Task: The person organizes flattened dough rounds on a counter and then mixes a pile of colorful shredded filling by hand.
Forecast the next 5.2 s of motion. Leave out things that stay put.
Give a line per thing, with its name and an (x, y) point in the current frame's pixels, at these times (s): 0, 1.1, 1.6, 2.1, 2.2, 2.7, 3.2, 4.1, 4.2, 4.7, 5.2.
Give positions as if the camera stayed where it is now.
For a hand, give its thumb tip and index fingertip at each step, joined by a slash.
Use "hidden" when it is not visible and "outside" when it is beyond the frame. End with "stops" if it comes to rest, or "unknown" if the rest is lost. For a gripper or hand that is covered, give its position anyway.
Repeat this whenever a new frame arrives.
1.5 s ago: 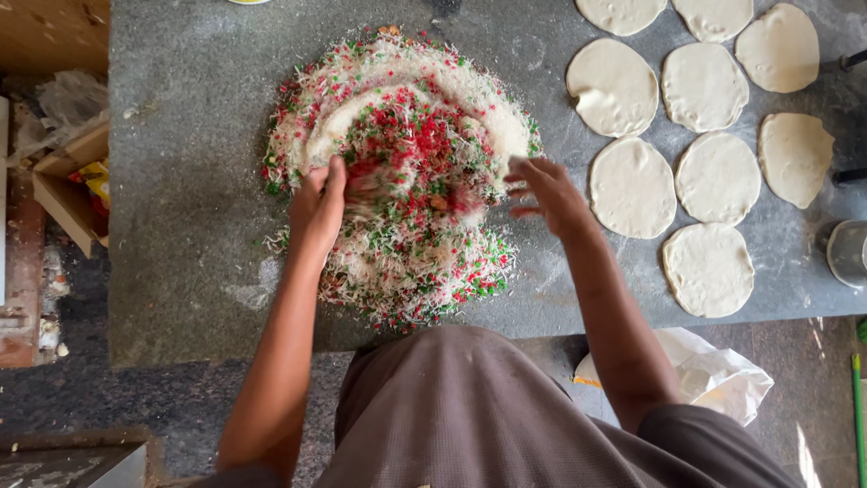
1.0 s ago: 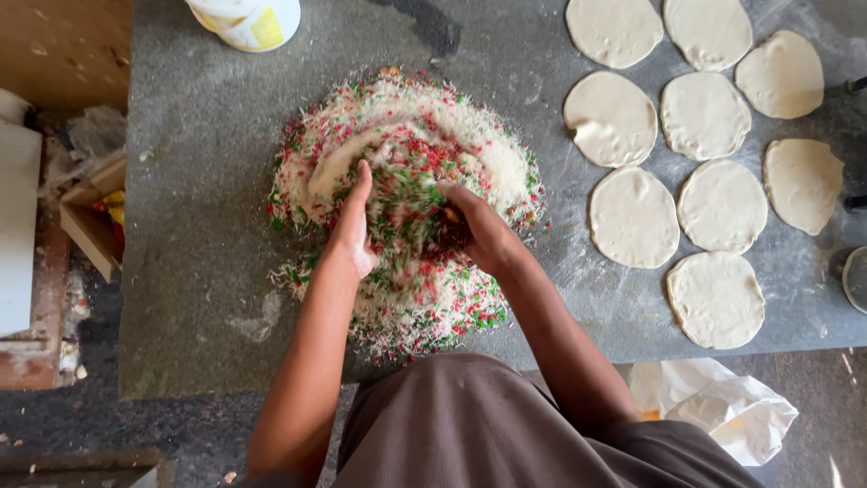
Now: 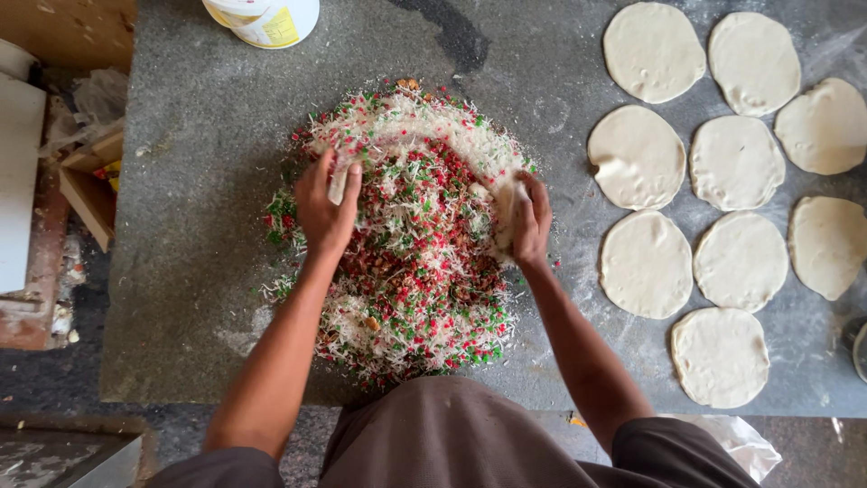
pile of colorful shredded filling: (406, 230) (410, 203) (399, 233) (393, 210) (395, 201) (399, 217) (418, 214) (388, 186) (384, 186) (388, 199) (388, 206)
left hand: (361, 172)/(333, 149) (414, 161)/(379, 148) (354, 146)/(400, 168) (361, 295)/(312, 227) (373, 311)/(334, 229) (395, 241)/(383, 183) (429, 169)/(404, 115) (374, 53)/(373, 66) (355, 56)/(365, 73) (363, 117)/(360, 137) (356, 276)/(312, 177)
right hand: (516, 195)/(518, 171) (442, 255)/(475, 174) (433, 217)/(425, 162) (452, 334)/(475, 243) (434, 325)/(467, 238) (438, 240)/(458, 160) (475, 183)/(469, 163) (418, 47)/(420, 82) (428, 53)/(423, 76) (440, 106)/(431, 135) (475, 278)/(492, 196)

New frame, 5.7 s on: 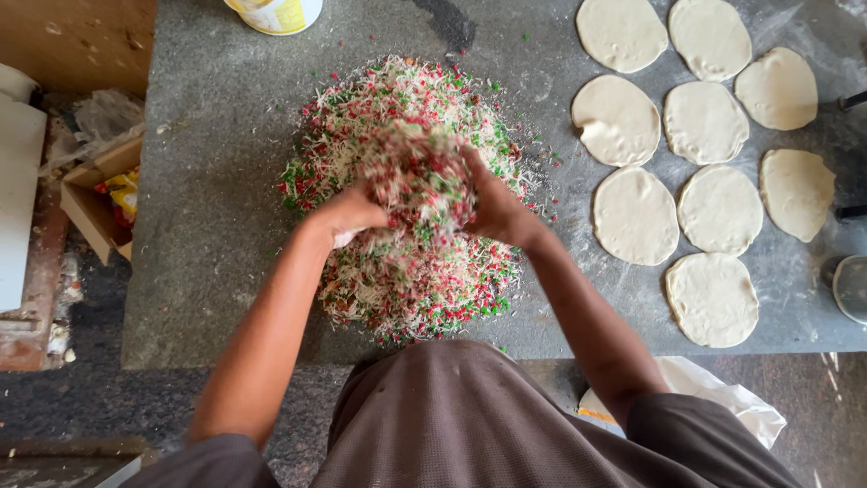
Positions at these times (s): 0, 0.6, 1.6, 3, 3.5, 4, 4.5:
pile of colorful shredded filling: (410, 199) (401, 207) (412, 197) (421, 211) (431, 192) (427, 178) (412, 179)
left hand: (386, 232)/(396, 183) (358, 209)/(355, 139) (404, 172)/(394, 170) (440, 223)/(433, 174) (347, 130)/(328, 96) (377, 114)/(391, 126) (379, 138)/(344, 133)
right hand: (459, 227)/(465, 141) (453, 163)/(449, 158) (478, 163)/(465, 179) (456, 232)/(467, 141) (528, 152)/(533, 117) (496, 99)/(486, 106) (497, 146)/(477, 151)

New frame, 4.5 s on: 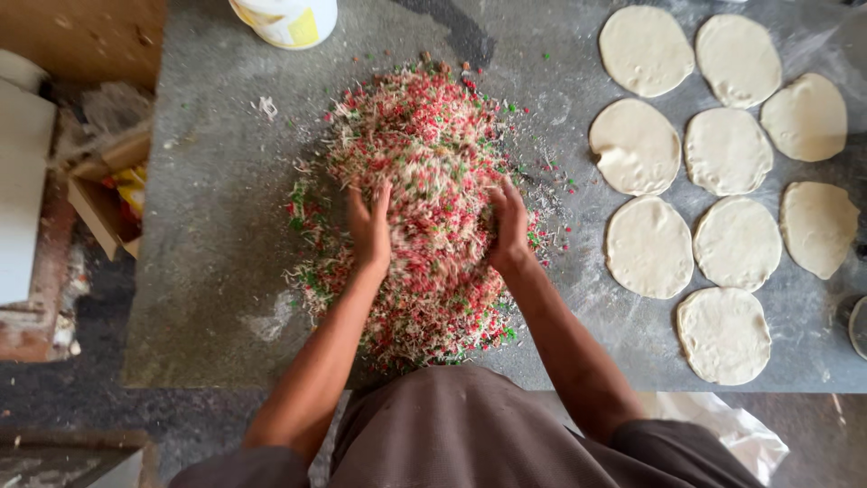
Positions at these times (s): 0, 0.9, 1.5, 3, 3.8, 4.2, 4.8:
pile of colorful shredded filling: (420, 220) (416, 241) (413, 238) (456, 230) (429, 243) (409, 238) (385, 205)
left hand: (386, 183)/(351, 173) (350, 162)/(313, 137) (330, 158)/(356, 161) (392, 170)/(431, 187) (377, 205)/(387, 205) (345, 130)/(358, 128) (248, 235)/(215, 219)
right hand: (506, 185)/(486, 187) (492, 181)/(492, 171) (461, 119)/(429, 147) (501, 174)/(480, 183) (431, 278)/(462, 197) (450, 243)/(457, 206) (403, 186)/(385, 140)

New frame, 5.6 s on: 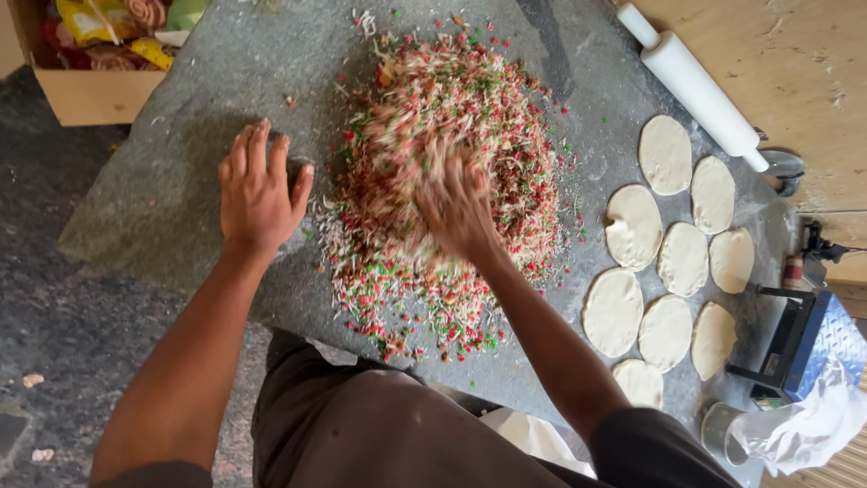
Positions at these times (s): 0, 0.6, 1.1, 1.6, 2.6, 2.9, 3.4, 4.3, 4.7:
pile of colorful shredded filling: (444, 190) (457, 206) (466, 211) (466, 207) (471, 206) (461, 211) (464, 215) (506, 239) (493, 242)
left hand: (307, 166)/(280, 138) (313, 185)/(290, 158) (319, 193)/(296, 165) (319, 190)/(297, 163) (314, 200)/(294, 173) (304, 203)/(282, 177) (311, 204)/(289, 179) (335, 189)/(317, 159) (338, 213)/(319, 183)
right hand: (424, 197)/(426, 170) (456, 236)/(465, 191) (430, 254)/(431, 234) (427, 191)/(441, 211) (481, 194)/(507, 155) (380, 224)/(394, 194) (411, 171)/(452, 145) (526, 200)/(527, 197) (531, 260)/(531, 240)

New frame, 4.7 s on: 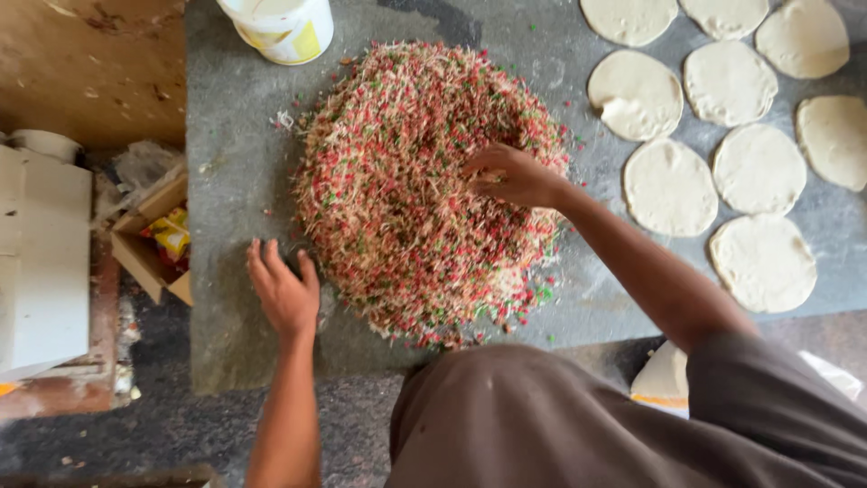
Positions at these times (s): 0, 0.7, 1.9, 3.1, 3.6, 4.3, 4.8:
pile of colorful shredded filling: (431, 192) (438, 175) (433, 219) (447, 205) (446, 186) (410, 167) (392, 160)
left hand: (300, 252)/(270, 240) (363, 172)/(384, 173) (387, 117)/(379, 114) (387, 237)/(375, 221) (412, 176)/(401, 189) (283, 234)/(237, 226) (271, 244)/(235, 236)
right hand: (472, 185)/(463, 168) (495, 152)/(477, 154) (454, 114)/(441, 131) (545, 204)/(549, 188) (504, 143)/(461, 157) (465, 303)/(478, 229) (416, 154)/(411, 91)

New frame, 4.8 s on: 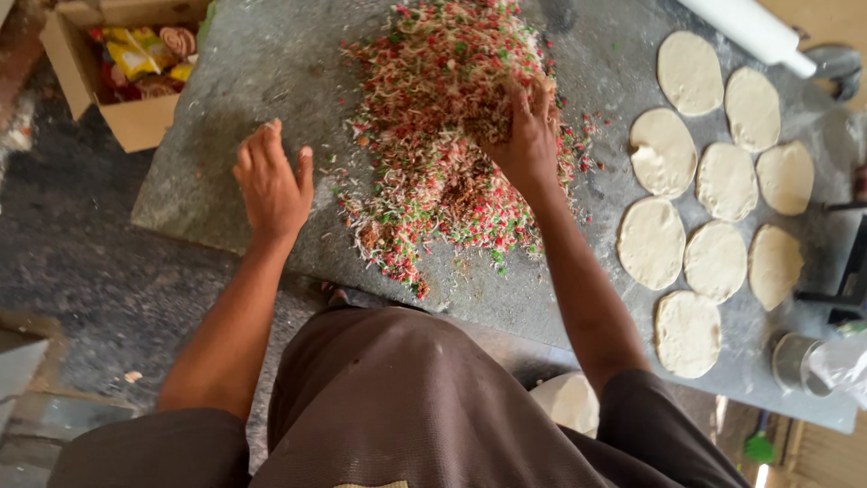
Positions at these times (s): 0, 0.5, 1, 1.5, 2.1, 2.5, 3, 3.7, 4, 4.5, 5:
pile of colorful shredded filling: (458, 136) (435, 114) (414, 110) (420, 97) (436, 104) (447, 105) (476, 107) (459, 117) (459, 129) (466, 135) (471, 147)
left hand: (306, 149)/(275, 121) (272, 144)/(240, 119) (246, 146)/(214, 124) (252, 141)/(221, 125) (266, 137)/(238, 118) (276, 141)/(246, 123) (308, 162)/(283, 146) (302, 170)/(275, 154) (302, 170)/(278, 155) (304, 171)/(281, 155) (306, 168)/(283, 149)
right hand: (481, 143)/(513, 84) (388, 210)/(372, 186) (389, 70)/(398, 35) (390, 70)/(399, 32) (458, 118)/(468, 85) (412, 143)/(420, 125) (425, 159)/(430, 128) (476, 124)/(492, 83) (387, 143)/(405, 111) (404, 97)/(443, 60) (506, 125)/(507, 122)

